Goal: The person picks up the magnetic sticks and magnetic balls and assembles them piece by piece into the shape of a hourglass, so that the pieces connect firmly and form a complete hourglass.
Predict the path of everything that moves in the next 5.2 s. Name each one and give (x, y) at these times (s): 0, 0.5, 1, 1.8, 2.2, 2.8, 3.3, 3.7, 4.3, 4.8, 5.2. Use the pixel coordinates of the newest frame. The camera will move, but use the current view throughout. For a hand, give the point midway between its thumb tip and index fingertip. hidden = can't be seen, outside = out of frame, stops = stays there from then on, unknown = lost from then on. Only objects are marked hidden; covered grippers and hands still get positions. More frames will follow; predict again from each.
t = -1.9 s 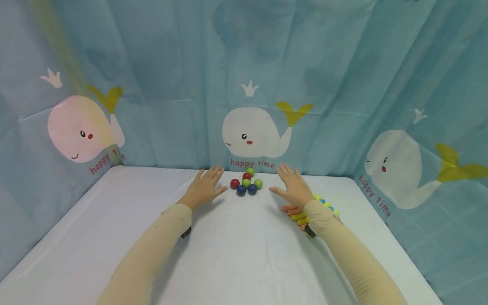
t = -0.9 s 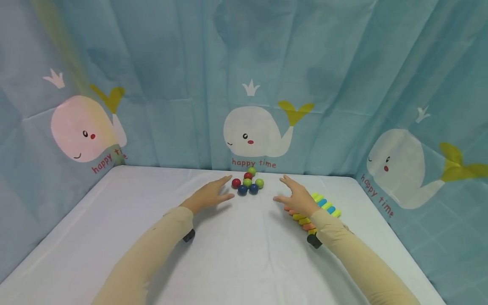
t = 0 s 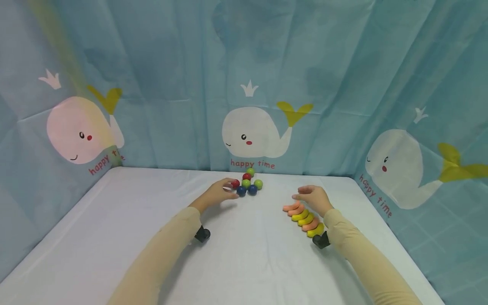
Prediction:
dark blue magnetic ball: (242, 191) (242, 191) (242, 191) (241, 195) (239, 197) (233, 202) (229, 207) (231, 208) (231, 204) stops
peach curved magnetic stick: (291, 207) (291, 207) (291, 207) (288, 206) (285, 206) (284, 205) (286, 198) (262, 202) (250, 206) (247, 210) (247, 209)
left hand: (233, 189) (235, 189) (237, 189) (236, 194) (234, 196) (228, 201) (223, 207) (225, 207) (225, 204) stops
right hand: (292, 194) (293, 198) (292, 202) (289, 203) (286, 204) (286, 207) (286, 202) (264, 202) (253, 203) (251, 207) (252, 208)

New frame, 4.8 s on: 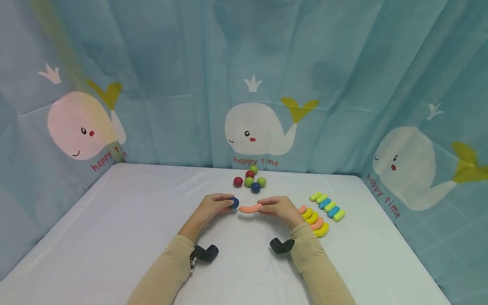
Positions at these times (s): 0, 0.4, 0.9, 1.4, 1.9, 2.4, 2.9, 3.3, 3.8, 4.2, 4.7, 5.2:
dark blue magnetic ball: (234, 202) (234, 203) (235, 203) (235, 203) (234, 202) (233, 202) (233, 206) (231, 209) (228, 209) stops
peach curved magnetic stick: (249, 209) (249, 208) (248, 208) (249, 207) (247, 206) (247, 207) (247, 213) (245, 215) stops
left hand: (228, 201) (228, 201) (229, 201) (229, 202) (227, 201) (228, 203) (228, 207) (228, 209) (230, 215) stops
right hand: (254, 206) (254, 206) (253, 206) (252, 205) (253, 204) (252, 206) (252, 211) (250, 212) (248, 213) (252, 209) (258, 191) (256, 187)

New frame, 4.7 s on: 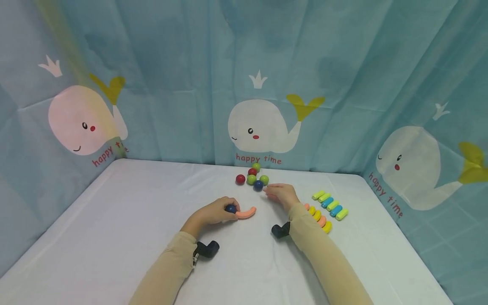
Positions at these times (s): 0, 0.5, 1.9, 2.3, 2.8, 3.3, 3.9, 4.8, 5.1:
dark blue magnetic ball: (258, 186) (258, 186) (260, 203) (258, 206) stops
right hand: (261, 189) (259, 185) (256, 202) (254, 205) (255, 206) (266, 202) (299, 195) (300, 207) (299, 208)

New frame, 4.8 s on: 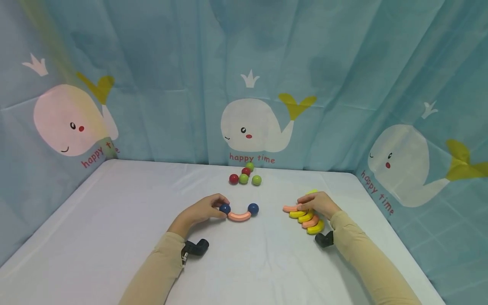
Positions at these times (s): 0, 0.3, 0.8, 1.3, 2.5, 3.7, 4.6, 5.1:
peach curved magnetic stick: (292, 208) (291, 206) (286, 196) (273, 198) (265, 199) stops
left hand: (222, 211) (222, 211) (222, 211) (223, 210) (223, 210) (223, 210) (226, 178) (230, 181)
right hand: (294, 206) (292, 207) (286, 198) (274, 195) (263, 190) (260, 199) stops

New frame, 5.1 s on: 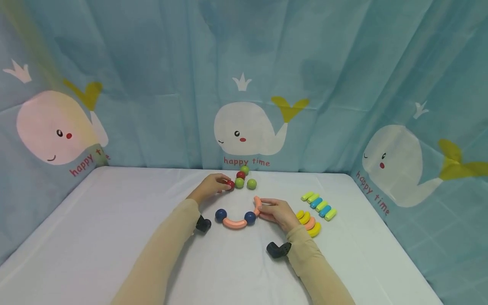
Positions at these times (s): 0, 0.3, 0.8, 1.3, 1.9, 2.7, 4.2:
red magnetic ball: (230, 185) (231, 192) (236, 198) (241, 198) stops
left hand: (225, 185) (228, 192) (233, 199) (239, 199) (242, 199) (212, 224) (214, 221)
right hand: (254, 205) (253, 206) (250, 207) (249, 207) (250, 209) (262, 201) (296, 214)

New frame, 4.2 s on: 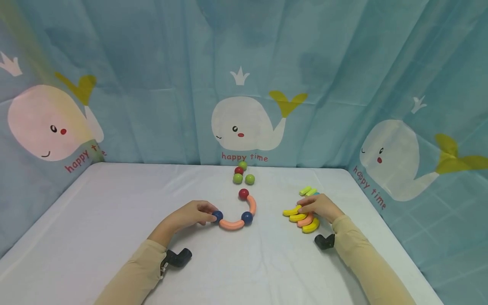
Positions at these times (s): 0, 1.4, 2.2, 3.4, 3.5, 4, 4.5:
dark blue magnetic ball: (217, 217) (217, 215) (218, 215) (217, 202) (217, 202) (220, 205) (224, 206)
peach curved magnetic stick: (232, 225) (232, 225) (232, 225) (226, 216) (226, 216) (221, 224) (221, 224)
dark blue magnetic ball: (247, 218) (247, 218) (247, 218) (241, 215) (241, 215) (234, 229) (233, 231)
peach curved magnetic stick: (252, 204) (252, 204) (252, 204) (253, 206) (253, 206) (251, 227) (250, 231)
red magnetic ball: (243, 194) (243, 194) (244, 195) (252, 194) (251, 194) (256, 212) (259, 217)
yellow curved magnetic stick: (292, 212) (288, 195) (264, 198) (266, 195) (268, 194) (271, 194) (267, 203)
left hand: (212, 217) (211, 215) (209, 219) (212, 207) (212, 206) (215, 209) (218, 209)
right hand: (294, 209) (289, 199) (266, 200) (269, 189) (271, 188) (270, 187) (261, 193)

